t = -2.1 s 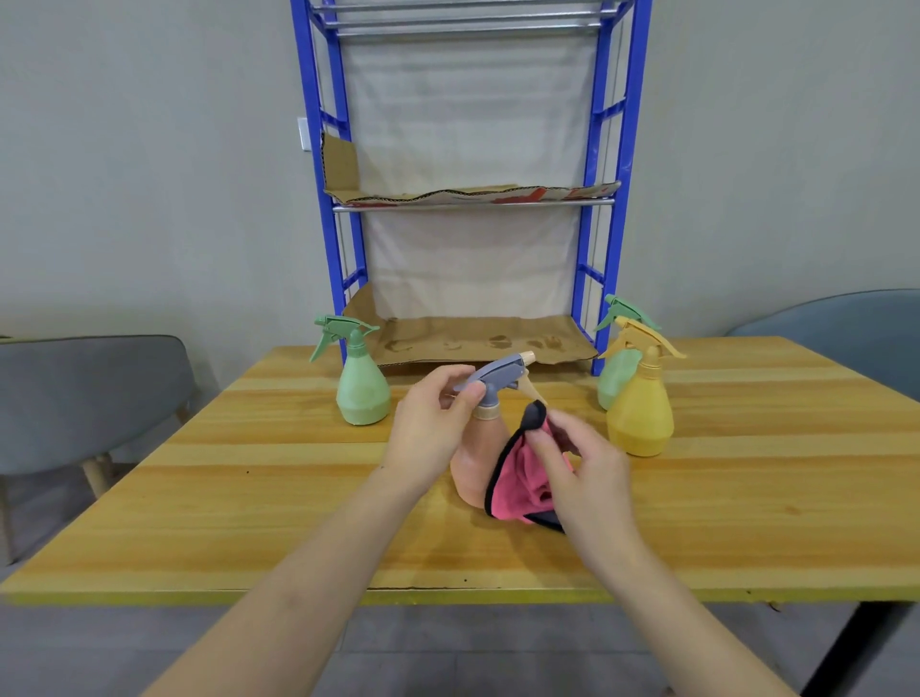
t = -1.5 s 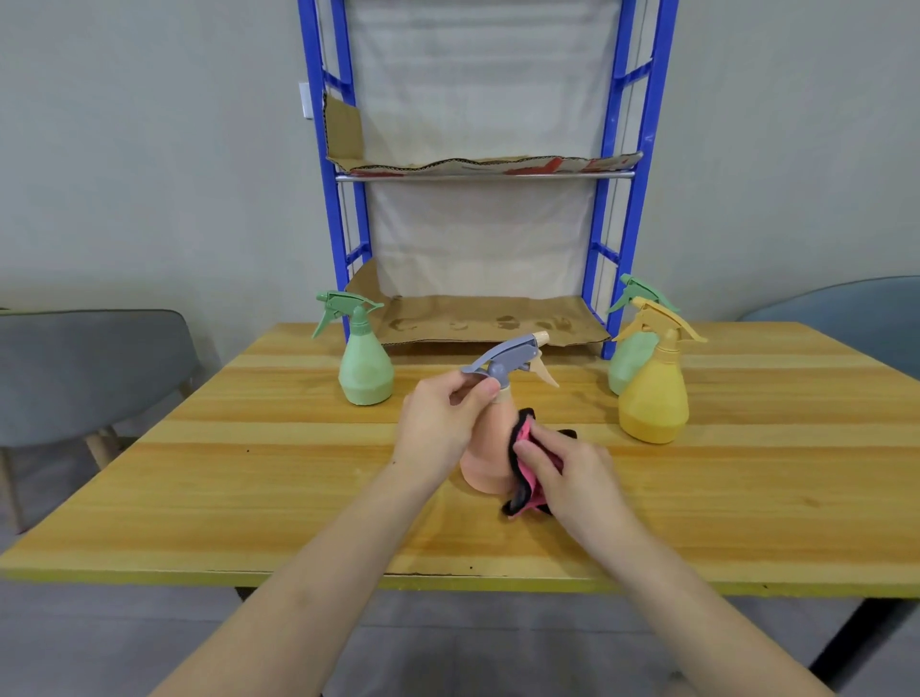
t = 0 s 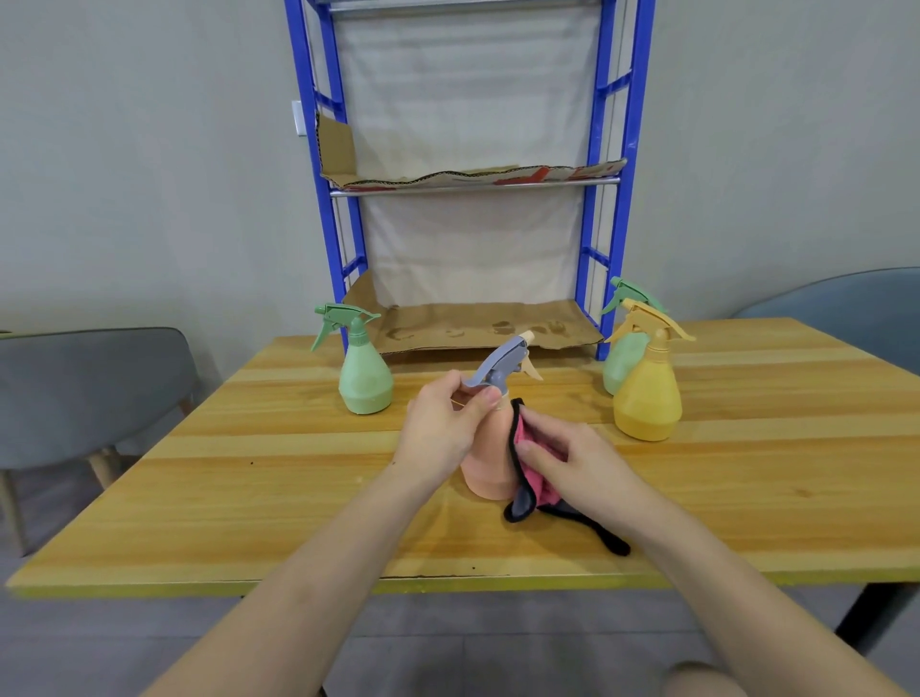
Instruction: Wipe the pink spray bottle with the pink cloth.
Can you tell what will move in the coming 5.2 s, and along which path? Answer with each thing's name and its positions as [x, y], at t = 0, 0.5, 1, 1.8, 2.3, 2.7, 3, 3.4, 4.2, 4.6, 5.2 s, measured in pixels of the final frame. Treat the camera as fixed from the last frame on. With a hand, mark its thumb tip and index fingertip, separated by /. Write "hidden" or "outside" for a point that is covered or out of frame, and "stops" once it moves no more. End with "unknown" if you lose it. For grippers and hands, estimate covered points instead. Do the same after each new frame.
pink cloth with dark backing: [535, 471] [512, 465] [514, 471] [519, 477] [509, 470] [503, 469] [519, 478] [518, 480] [521, 478] [512, 474] [518, 482]
left hand: [493, 387]/[488, 400] [494, 387]/[490, 398] [491, 386]/[487, 397] [492, 398]/[483, 390] [490, 397]/[484, 389] [480, 397]/[475, 386] [489, 402]/[474, 391] [487, 403]/[478, 389] [487, 419]/[482, 394] [482, 424]/[484, 403] [479, 422]/[479, 411]
right hand: [519, 447]/[500, 420] [496, 427]/[491, 420] [500, 443]/[503, 404] [504, 458]/[509, 423] [492, 443]/[497, 393] [489, 440]/[500, 389] [506, 460]/[507, 405] [510, 453]/[505, 411] [512, 446]/[508, 407] [504, 445]/[501, 397] [509, 451]/[508, 410]

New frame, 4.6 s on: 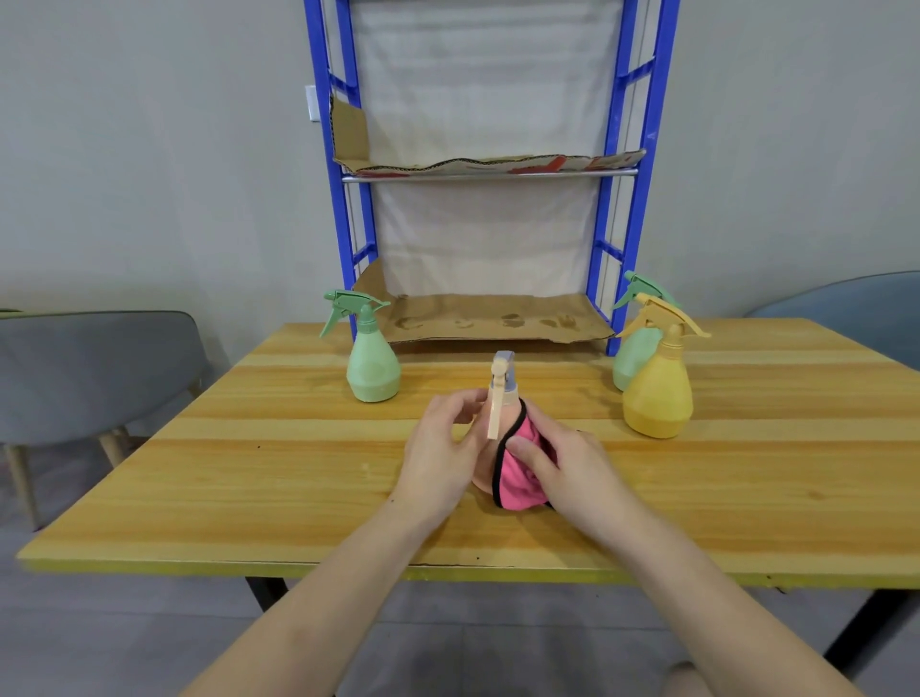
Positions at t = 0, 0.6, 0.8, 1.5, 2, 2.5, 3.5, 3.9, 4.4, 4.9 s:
pink cloth with dark backing: [519, 466] [525, 475] [519, 464] [527, 470] [526, 468] [531, 471] [520, 432] [529, 438] [531, 450] [514, 464]
left hand: [490, 415]/[493, 394] [487, 413]/[488, 401] [489, 417]/[486, 397] [494, 422]/[488, 394] [492, 420]/[488, 391] [494, 422]/[494, 395] [459, 367]/[469, 365] [462, 369]/[471, 367] [482, 430]/[491, 406] [502, 393]/[494, 401]
right hand: [512, 437]/[510, 389] [517, 443]/[517, 402] [510, 436]/[511, 380] [518, 438]/[514, 399] [521, 447]/[514, 400] [525, 443]/[510, 412] [512, 379]/[519, 354] [527, 379]/[518, 366] [523, 406]/[516, 421] [491, 430]/[489, 386]

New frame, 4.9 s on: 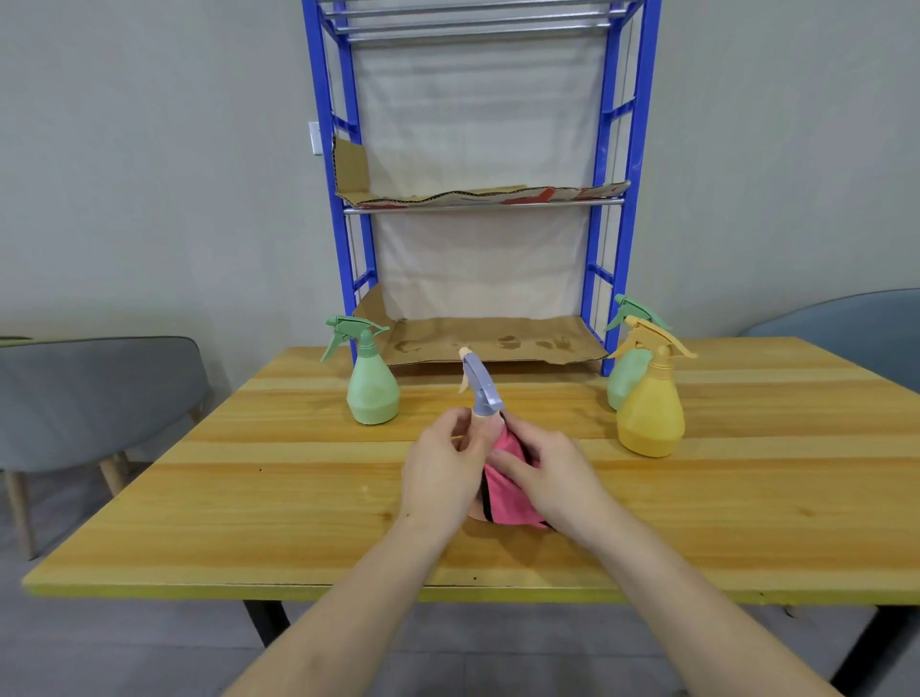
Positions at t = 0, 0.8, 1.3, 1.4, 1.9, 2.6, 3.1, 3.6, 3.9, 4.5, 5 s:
pink spray bottle: [486, 446] [487, 447] [488, 448] [477, 447] [491, 409] [526, 407] [523, 403] [572, 384] [566, 395] [549, 385] [571, 367]
pink cloth with dark backing: [509, 484] [520, 509] [518, 504] [527, 509] [509, 468] [533, 476] [527, 477] [547, 482] [553, 491] [540, 488] [547, 496]
left hand: [496, 414]/[489, 422] [483, 420]/[481, 406] [478, 403]/[480, 422] [454, 396]/[466, 420] [454, 372]/[477, 374] [491, 368]/[512, 365] [471, 353]/[498, 360] [521, 324]/[530, 337] [521, 328]/[528, 332] [525, 326]/[527, 338] [521, 303]/[536, 313]
right hand: [486, 451]/[484, 408] [501, 481]/[504, 453] [502, 475]/[509, 473] [507, 480]/[515, 484] [508, 450]/[508, 391] [541, 393]/[507, 399] [548, 407]/[529, 388] [558, 416]/[577, 372] [588, 395]/[563, 379] [544, 406]/[550, 353] [569, 394]/[576, 361]

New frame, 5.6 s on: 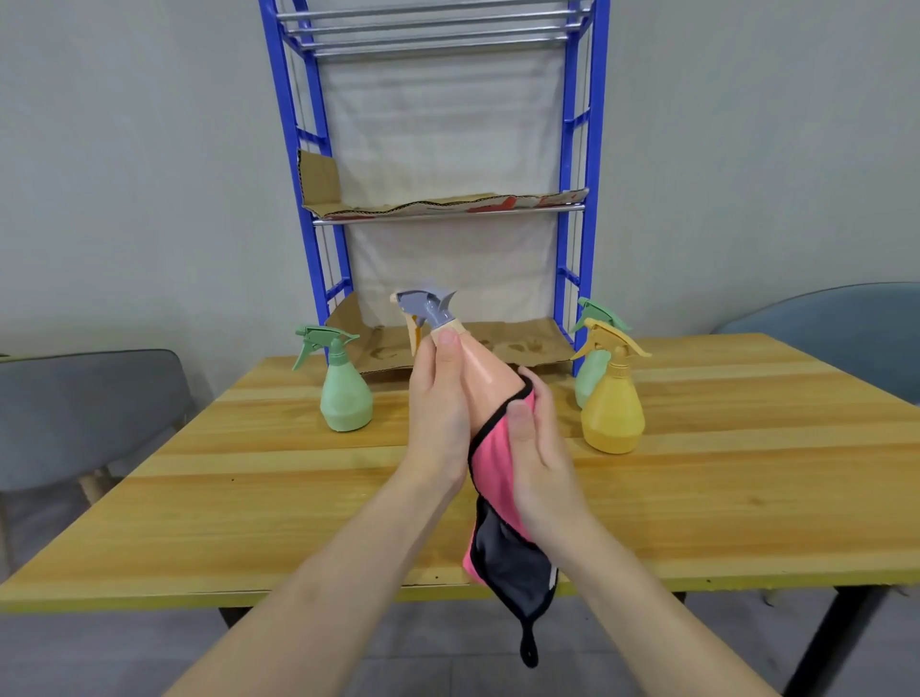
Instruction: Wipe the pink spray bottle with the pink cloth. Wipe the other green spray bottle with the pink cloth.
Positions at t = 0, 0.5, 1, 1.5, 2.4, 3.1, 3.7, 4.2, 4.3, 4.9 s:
pink spray bottle: [484, 381] [472, 366] [473, 354] [535, 404] [548, 362] [496, 355] stops
pink cloth with dark backing: [505, 503] [508, 505] [531, 505] [638, 471] [613, 457] [418, 419] [429, 426] [486, 424] [501, 417] [490, 444]
green spray bottle: [344, 388] [344, 388] [344, 388] [344, 388] [344, 388] [344, 388] [341, 388] [387, 425] [413, 437] [447, 446]
left hand: [451, 327]/[478, 334] [436, 321]/[464, 340] [441, 309]/[454, 330] [519, 381]/[518, 390] [524, 366]/[513, 355] [309, 338]/[312, 335] [298, 325]/[307, 332] [348, 344]/[358, 345] [365, 354]/[378, 353] [399, 364]/[407, 360]
right hand: [512, 395]/[509, 368] [528, 374]/[493, 379] [545, 401]/[530, 396] [626, 363]/[615, 355] [587, 363]/[579, 356] [413, 336]/[402, 331] [431, 350]/[418, 346] [477, 325]/[479, 325] [484, 321]/[483, 325] [420, 356]/[410, 345]

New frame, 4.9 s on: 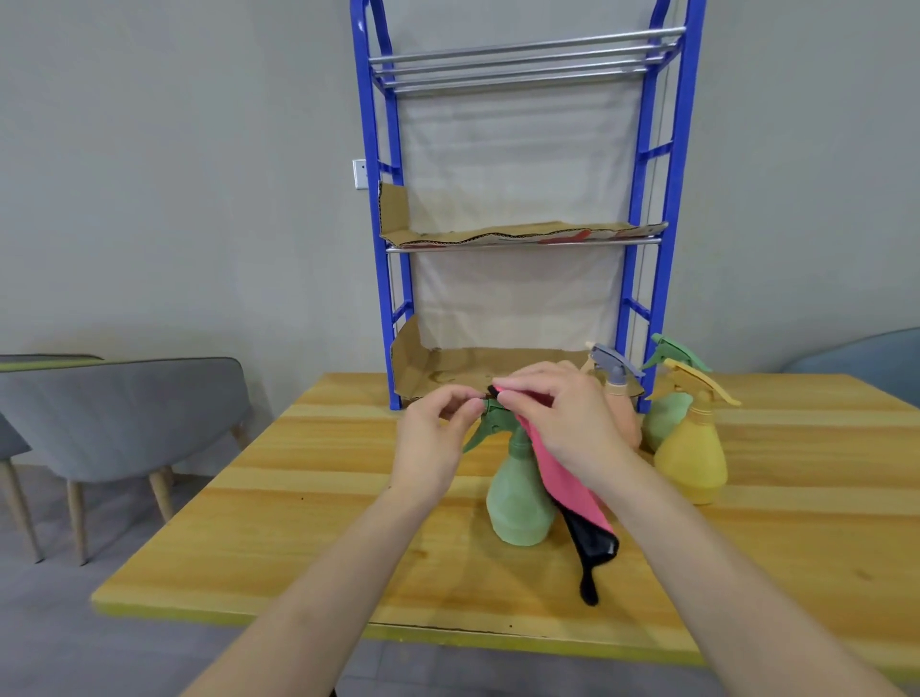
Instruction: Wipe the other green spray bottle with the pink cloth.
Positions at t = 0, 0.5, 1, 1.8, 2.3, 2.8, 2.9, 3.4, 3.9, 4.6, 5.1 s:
pink cloth with dark backing: [572, 492] [578, 499] [562, 498] [575, 499] [557, 484] [532, 487] [531, 486] [513, 484] [511, 481] [536, 489] [538, 489]
green spray bottle: [519, 486] [519, 485] [513, 484] [518, 484] [514, 486] [503, 500] [502, 505] [499, 512] [500, 509] [502, 497] [503, 496]
right hand: [500, 394]/[490, 382] [540, 425]/[531, 428] [516, 414]/[506, 415] [545, 423]/[540, 429] [519, 391]/[504, 382] [496, 431]/[497, 401] [499, 426]/[497, 407] [491, 418]/[496, 428] [490, 411]/[488, 427] [523, 420]/[493, 403] [530, 418]/[505, 406]

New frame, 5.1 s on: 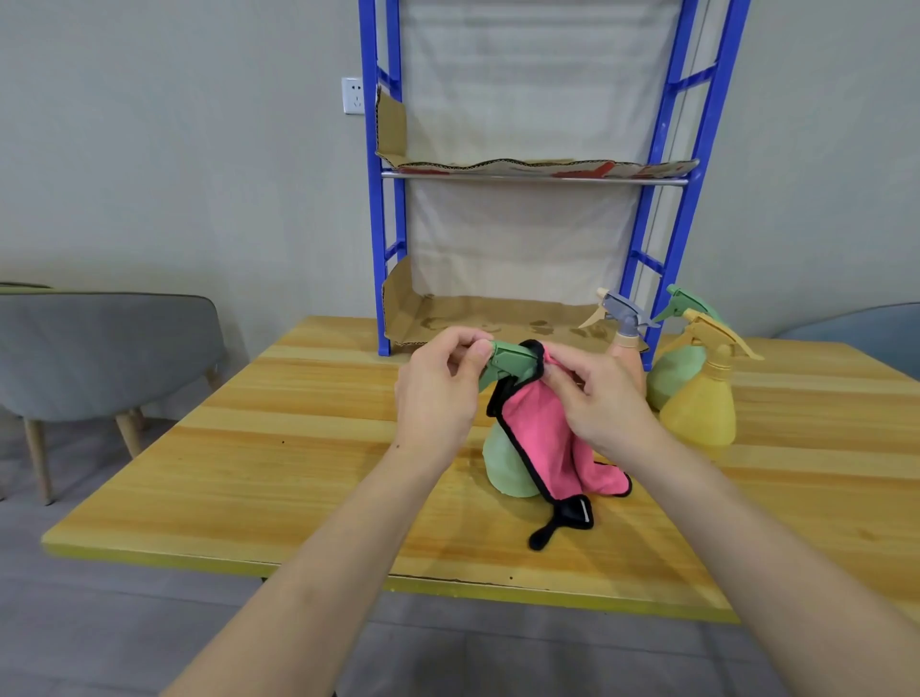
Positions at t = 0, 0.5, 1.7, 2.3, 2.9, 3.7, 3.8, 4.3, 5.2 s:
pink cloth with dark backing: [546, 438] [540, 440] [551, 443] [559, 448] [562, 446] [582, 442] [584, 439] [546, 431] [533, 428]
green spray bottle: [505, 446] [499, 454] [509, 448] [512, 447] [517, 444] [528, 446] [531, 446] [523, 450] [520, 453]
left hand: [479, 340]/[492, 342] [485, 339]/[495, 338] [502, 343]/[500, 340] [495, 347]/[499, 339] [522, 333]/[492, 331] [539, 348]/[542, 339] [540, 343]/[549, 340] [529, 360]/[552, 351] [525, 362]/[550, 349]
right hand: [542, 363]/[516, 348] [512, 384]/[509, 356] [537, 385]/[516, 347] [557, 394]/[564, 367] [562, 380]/[562, 367] [588, 383]/[598, 380] [591, 375]/[597, 372] [551, 385]/[542, 374] [546, 385]/[537, 378]

